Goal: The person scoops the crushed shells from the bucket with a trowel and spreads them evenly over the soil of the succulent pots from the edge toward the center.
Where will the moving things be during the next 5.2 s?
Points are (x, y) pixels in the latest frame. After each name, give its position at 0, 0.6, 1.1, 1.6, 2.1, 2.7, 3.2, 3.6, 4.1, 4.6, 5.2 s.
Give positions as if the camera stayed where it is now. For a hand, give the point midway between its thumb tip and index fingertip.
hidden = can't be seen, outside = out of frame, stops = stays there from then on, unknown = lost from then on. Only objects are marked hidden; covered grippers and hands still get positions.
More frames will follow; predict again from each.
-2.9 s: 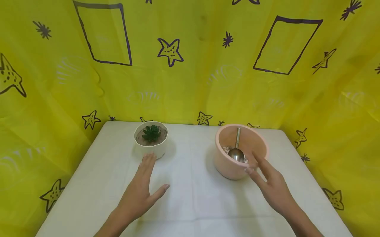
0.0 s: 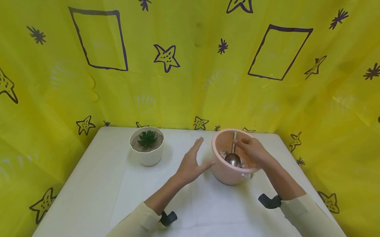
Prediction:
small metal scoop trowel: (233, 156) (233, 156) (233, 155) (233, 155) (234, 155) (235, 158) (235, 144) (236, 143) (234, 145) stops
left hand: (212, 150) (219, 150) (222, 151) stops
right hand: (241, 140) (236, 140) (233, 141) (233, 140) (238, 134) (237, 142) (248, 127) (244, 130) (241, 133) stops

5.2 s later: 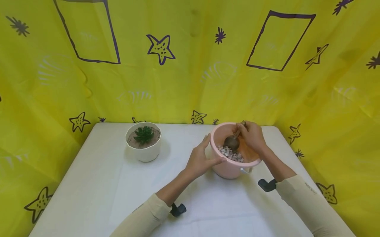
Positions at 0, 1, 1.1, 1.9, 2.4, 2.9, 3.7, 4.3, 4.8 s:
small metal scoop trowel: (233, 141) (234, 144) (234, 144) (228, 144) (225, 145) (230, 149) stops
right hand: (241, 127) (244, 129) (244, 129) (235, 129) (227, 131) (229, 137) (232, 137) (234, 136) (237, 135)

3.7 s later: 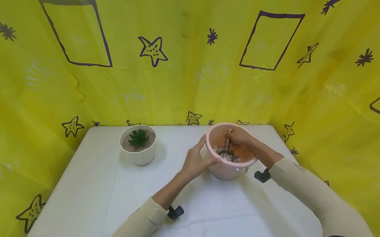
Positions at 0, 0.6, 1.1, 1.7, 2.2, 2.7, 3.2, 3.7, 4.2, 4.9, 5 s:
small metal scoop trowel: (226, 151) (226, 151) (225, 150) (226, 148) (226, 146) (227, 145) (227, 143) (229, 140) (235, 136) stops
right hand: (227, 137) (229, 136) (232, 135) (234, 132) (237, 131) (240, 129) (243, 127) (247, 126) (255, 125) stops

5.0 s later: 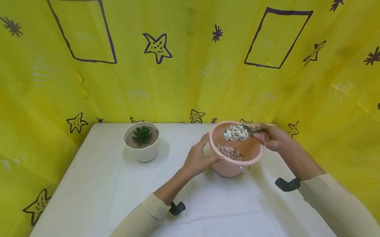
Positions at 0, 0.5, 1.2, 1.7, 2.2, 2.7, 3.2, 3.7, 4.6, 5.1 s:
small metal scoop trowel: (241, 132) (240, 130) (227, 117) (206, 112) (191, 108) (182, 110) (174, 114) (168, 119) (166, 121) (165, 121)
right hand: (260, 124) (260, 123) (246, 109) (227, 103) (213, 99) (205, 101) (196, 104) (190, 108) (186, 106) (185, 105)

